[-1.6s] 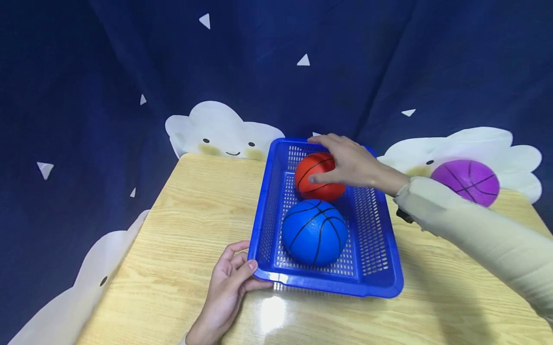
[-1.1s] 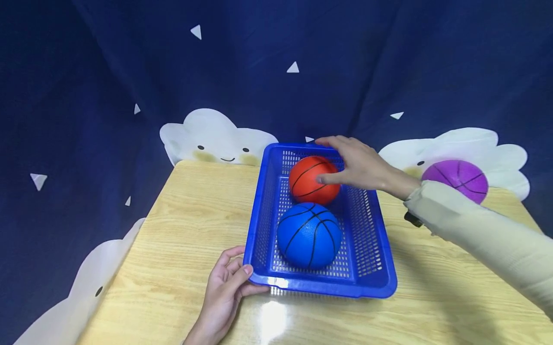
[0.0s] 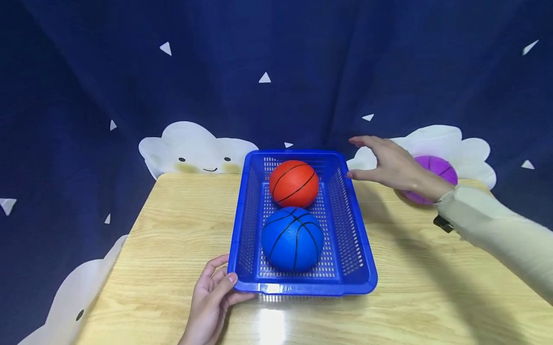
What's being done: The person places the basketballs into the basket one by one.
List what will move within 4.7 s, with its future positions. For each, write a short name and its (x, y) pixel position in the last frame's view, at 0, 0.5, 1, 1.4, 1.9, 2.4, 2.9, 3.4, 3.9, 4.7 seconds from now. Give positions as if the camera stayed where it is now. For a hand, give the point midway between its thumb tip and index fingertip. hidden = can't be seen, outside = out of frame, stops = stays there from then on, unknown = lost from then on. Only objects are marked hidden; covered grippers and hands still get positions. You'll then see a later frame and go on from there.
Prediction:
right hand: (351, 157) (378, 158) (401, 160) (418, 163) (433, 166) (443, 171) (442, 174) (435, 175) (433, 175) (437, 169)

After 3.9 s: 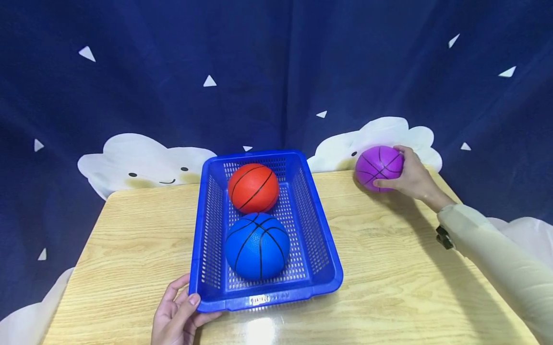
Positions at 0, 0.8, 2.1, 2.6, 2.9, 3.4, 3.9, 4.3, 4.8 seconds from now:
purple basketball: (380, 169) (379, 164) (375, 159) (367, 161) (360, 161) (342, 166) (324, 174) (309, 179) (295, 186)
right hand: (387, 165) (390, 159) (386, 155) (376, 157) (369, 158) (352, 162) (334, 171) (319, 175) (305, 180)

